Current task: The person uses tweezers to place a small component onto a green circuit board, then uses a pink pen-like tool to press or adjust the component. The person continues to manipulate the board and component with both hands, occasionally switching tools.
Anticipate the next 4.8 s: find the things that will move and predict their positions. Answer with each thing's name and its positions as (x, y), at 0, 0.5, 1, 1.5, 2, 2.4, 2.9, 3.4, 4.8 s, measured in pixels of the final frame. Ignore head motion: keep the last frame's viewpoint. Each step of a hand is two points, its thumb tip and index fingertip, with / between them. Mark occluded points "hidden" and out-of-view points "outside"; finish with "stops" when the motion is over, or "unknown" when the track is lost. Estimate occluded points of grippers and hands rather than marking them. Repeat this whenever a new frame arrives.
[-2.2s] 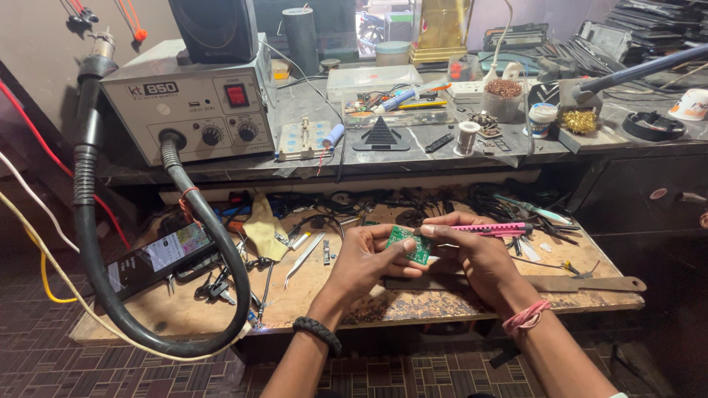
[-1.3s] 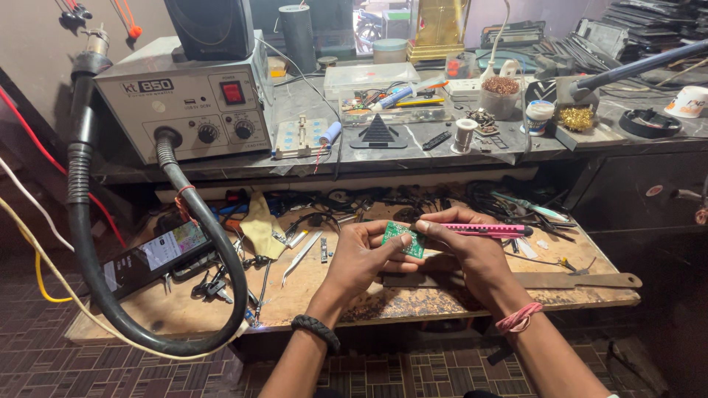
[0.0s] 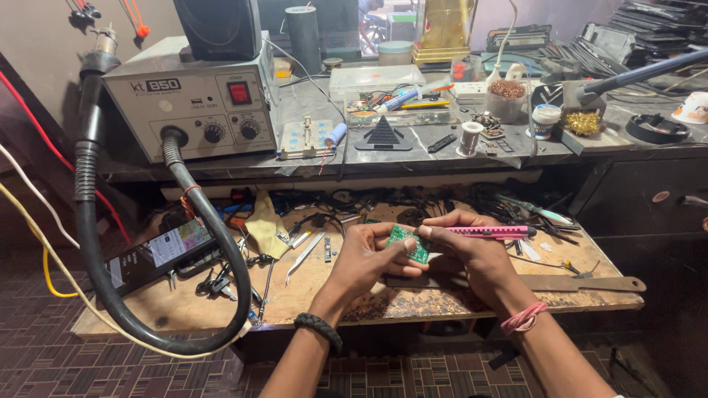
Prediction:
small green circuit board: (408, 244) (414, 248) (406, 244) (404, 242) (402, 235) (402, 235) (403, 232) (402, 228) (396, 227)
left hand: (412, 241)/(419, 239) (415, 243)/(425, 234) (412, 237)/(417, 231) (395, 230)/(415, 226) (400, 235)/(410, 221) (395, 237)/(411, 222) (392, 235)/(411, 218) (390, 236)/(407, 215) (390, 225)/(392, 214)

